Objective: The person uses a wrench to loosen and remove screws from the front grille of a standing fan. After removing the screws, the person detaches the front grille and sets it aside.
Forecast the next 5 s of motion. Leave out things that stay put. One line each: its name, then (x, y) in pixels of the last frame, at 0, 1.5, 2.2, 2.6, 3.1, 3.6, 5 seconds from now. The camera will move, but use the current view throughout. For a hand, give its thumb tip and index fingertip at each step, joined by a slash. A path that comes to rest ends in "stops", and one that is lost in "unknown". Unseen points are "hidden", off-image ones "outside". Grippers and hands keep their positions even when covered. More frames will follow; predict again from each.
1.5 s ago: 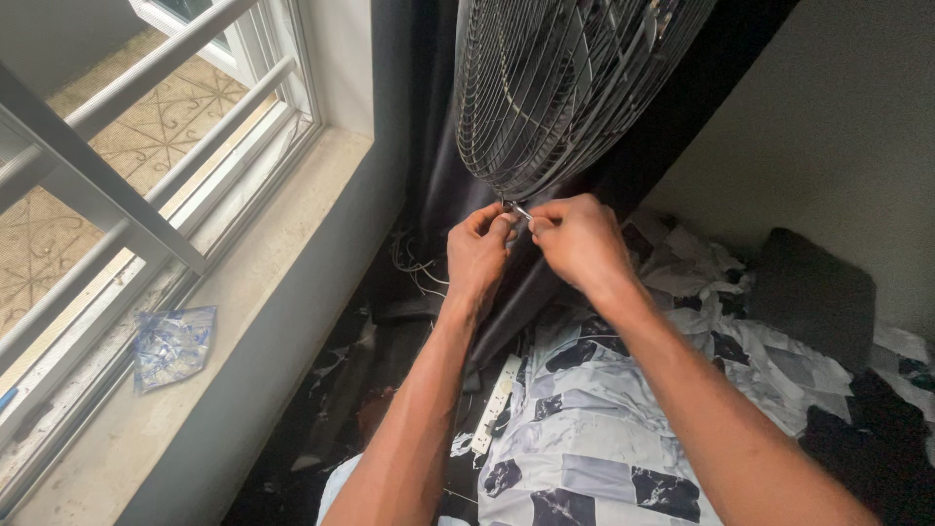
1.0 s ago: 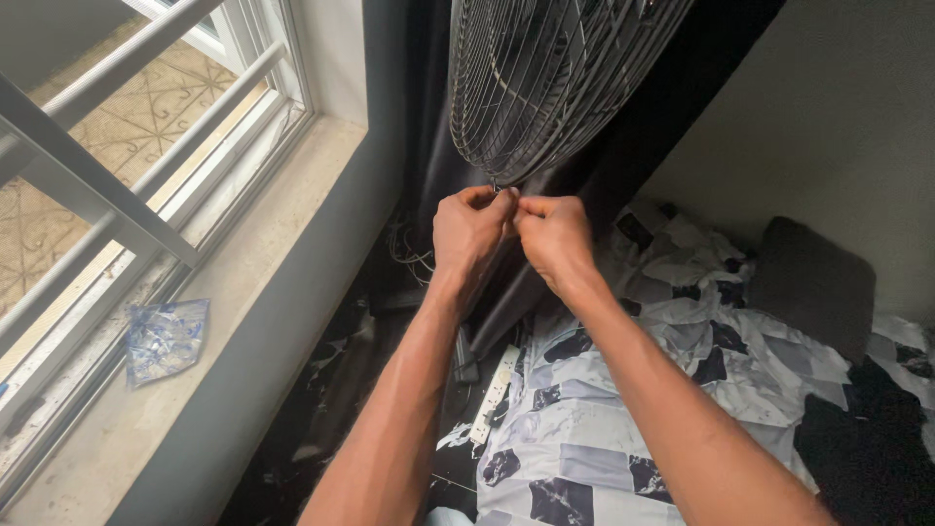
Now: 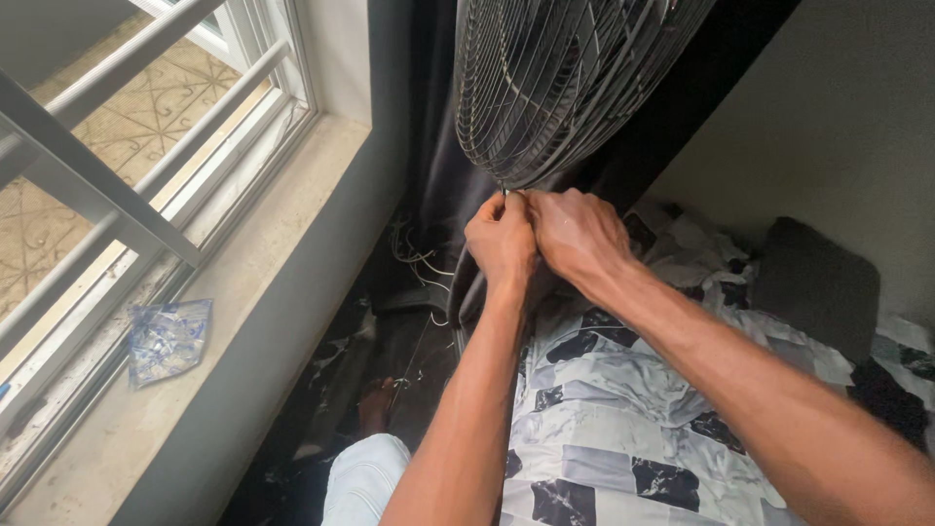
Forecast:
small silver wrench: (514, 196) (532, 199) (509, 208) (524, 238) (704, 77) (743, 58) (533, 219)
standing fan with wire grille: (567, 76) (567, 76) (567, 76) (567, 76) (608, 31) (634, 26) (621, 75)
left hand: (516, 188)/(524, 195) (514, 187)/(531, 183) (502, 210)/(519, 195) (475, 205)/(470, 198) (474, 68)/(470, 33) (533, 101)/(508, 59) (526, 213)/(532, 215)
right hand: (532, 207)/(533, 212) (538, 202)/(520, 198) (517, 228)/(514, 220) (534, 255)/(523, 254) (673, 85)/(660, 53) (713, 88)/(714, 37) (539, 230)/(523, 236)

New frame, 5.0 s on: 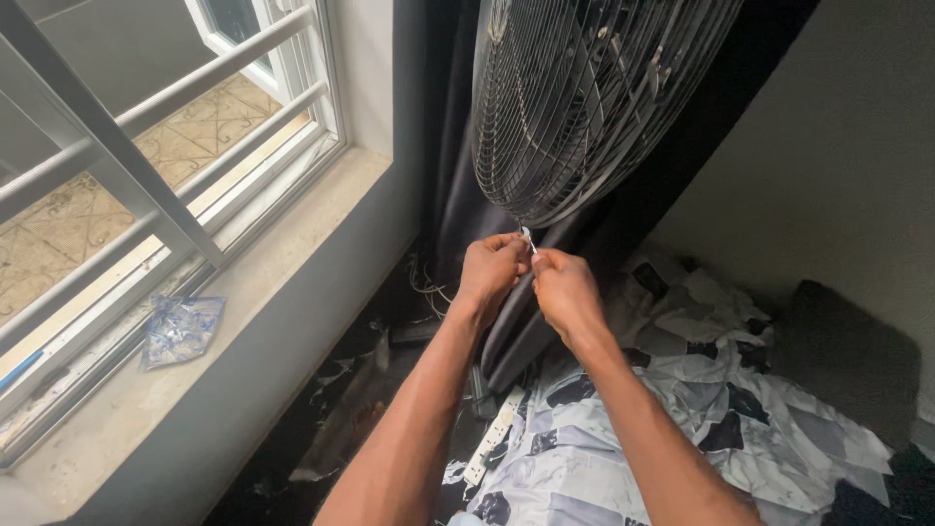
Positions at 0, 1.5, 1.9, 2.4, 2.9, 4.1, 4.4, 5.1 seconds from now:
left hand: (525, 238)/(531, 242) (529, 243)/(526, 254) (525, 241)/(517, 255) (534, 242)/(526, 255) (526, 238)/(527, 263) (509, 238)/(526, 274) (504, 249)/(523, 276) (517, 269)/(527, 300)
right hand: (535, 254)/(520, 260) (525, 247)/(507, 249) (536, 269)/(510, 280) (498, 283)/(510, 267) (529, 273)/(511, 295) (524, 228)/(500, 245) (514, 231)/(492, 243) (515, 227)/(494, 249)

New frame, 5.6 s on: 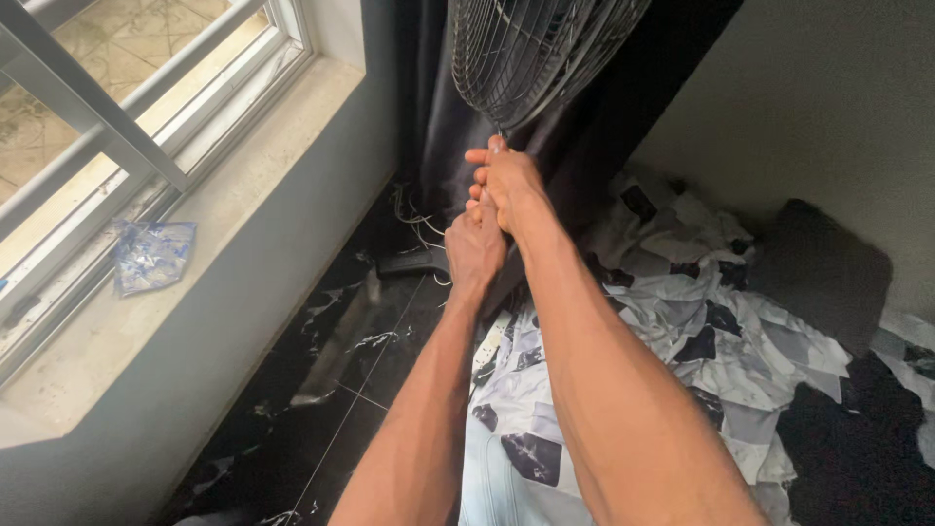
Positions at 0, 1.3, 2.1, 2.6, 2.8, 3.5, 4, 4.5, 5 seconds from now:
small silver wrench: hidden hidden hidden hidden hidden (500, 211) (466, 183) (454, 170) (471, 135)
left hand: (485, 193)/(497, 228) (493, 205)/(504, 239) (490, 201)/(503, 232) (491, 205)/(502, 237) (490, 199)/(503, 233) (506, 234)/(479, 230) (466, 209)/(472, 218) (462, 171)/(467, 198) (495, 139)/(497, 158)
right hand: (498, 140)/(472, 162) (483, 170)/(479, 182) (484, 177)/(479, 187) (484, 175)/(478, 182) (484, 173)/(480, 179) (503, 192)/(485, 195) (529, 133)/(490, 138) (511, 136)/(488, 133) (509, 136)/(492, 132)

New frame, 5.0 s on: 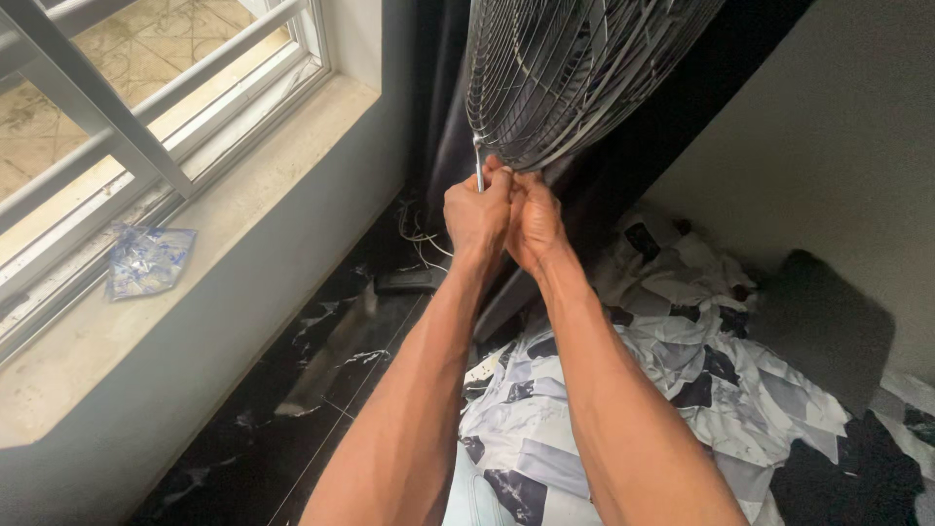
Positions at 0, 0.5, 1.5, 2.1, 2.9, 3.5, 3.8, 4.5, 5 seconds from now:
small silver wrench: (479, 165) (477, 160) (521, 205) (502, 201) (528, 205) (528, 206) (551, 222) (529, 195) (544, 192)
left hand: (503, 171)/(504, 189) (506, 169)/(506, 182) (532, 218)/(535, 219) (517, 203)/(515, 218) (524, 187)/(524, 213) (517, 178)/(513, 198) (517, 172)/(515, 201) (511, 171)/(511, 197) (510, 182)/(516, 190)
right hand: (517, 168)/(500, 163) (525, 164)/(498, 161) (535, 247)/(523, 246) (524, 223)/(520, 240) (545, 209)/(552, 229) (534, 215)/(541, 227) (538, 192)/(548, 212) (524, 198)/(516, 198) (555, 202)/(551, 196)

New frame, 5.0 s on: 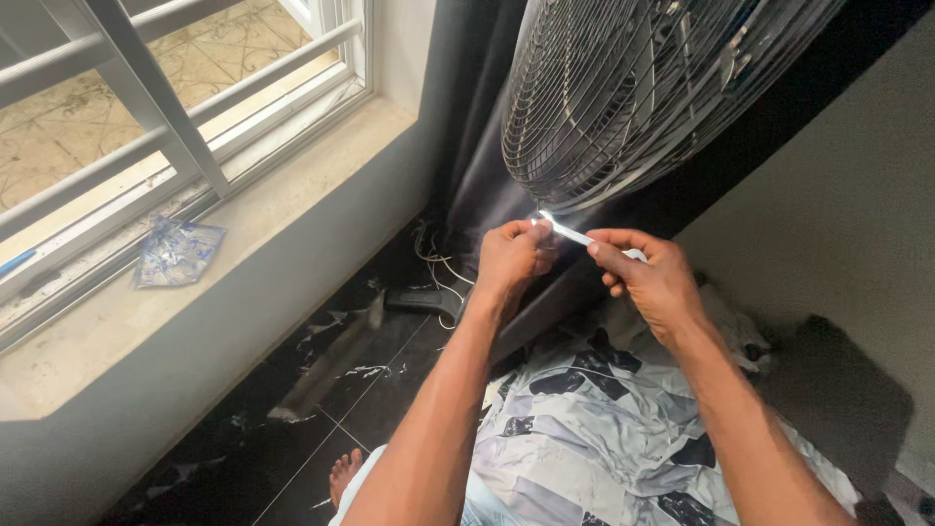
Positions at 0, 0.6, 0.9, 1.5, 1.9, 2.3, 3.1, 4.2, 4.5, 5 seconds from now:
small silver wrench: (581, 238) (560, 220) (551, 220) (547, 218) (562, 222) (555, 223) (542, 220) (536, 228) stops
left hand: (546, 222)/(551, 230) (539, 215)/(534, 203) (541, 215)/(531, 202) (547, 214)/(556, 208) (525, 207)/(525, 206) (527, 207)/(528, 201) (514, 234)/(527, 194) (540, 233)/(530, 233) (518, 234)/(507, 255) (534, 252)/(527, 241)
right hand: (593, 250)/(587, 242) (571, 230)/(567, 220) (558, 239)/(554, 221) (563, 239)/(563, 237) (564, 232)/(562, 227) (560, 232)/(558, 236) (545, 232)/(536, 226) (542, 257)/(529, 240) (521, 244)/(511, 224) (533, 239)/(534, 222)

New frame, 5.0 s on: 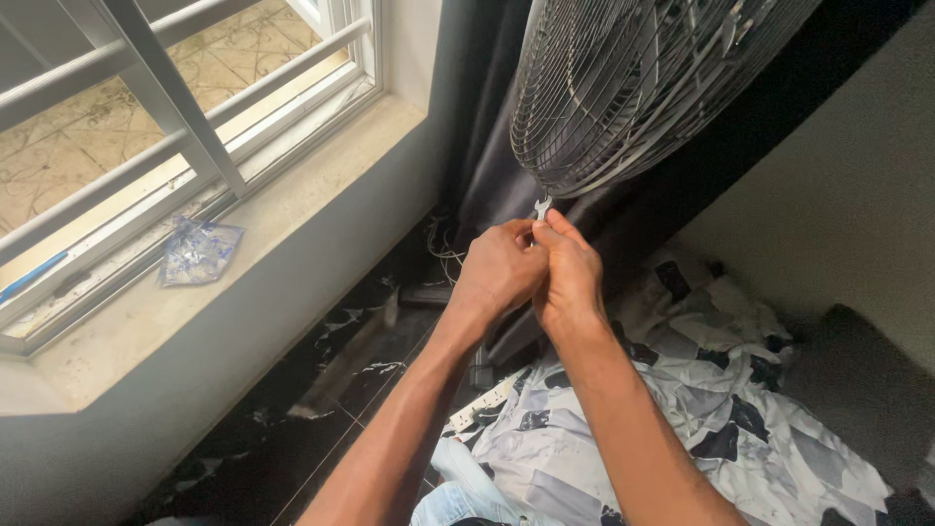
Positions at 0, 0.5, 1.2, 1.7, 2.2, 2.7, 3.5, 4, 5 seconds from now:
small silver wrench: (541, 216) (550, 208) (552, 203) (553, 186) (534, 223) (545, 232) (534, 227) (541, 217) hidden
left hand: (543, 235)/(537, 226) (543, 227)/(532, 234) (546, 211)/(526, 215) (547, 176)/(522, 176) (506, 188)/(553, 181) (511, 210)/(538, 204) (521, 227)/(534, 201) (519, 192)/(512, 133) (562, 141)/(530, 110)
right hand: (542, 225)/(543, 208) (582, 239)/(569, 224) (545, 233)/(534, 221) (538, 213)/(528, 195) (556, 214)/(545, 210) (554, 212)/(547, 206) (540, 206)/(530, 203) (543, 200)/(529, 199) (586, 184)/(569, 184)

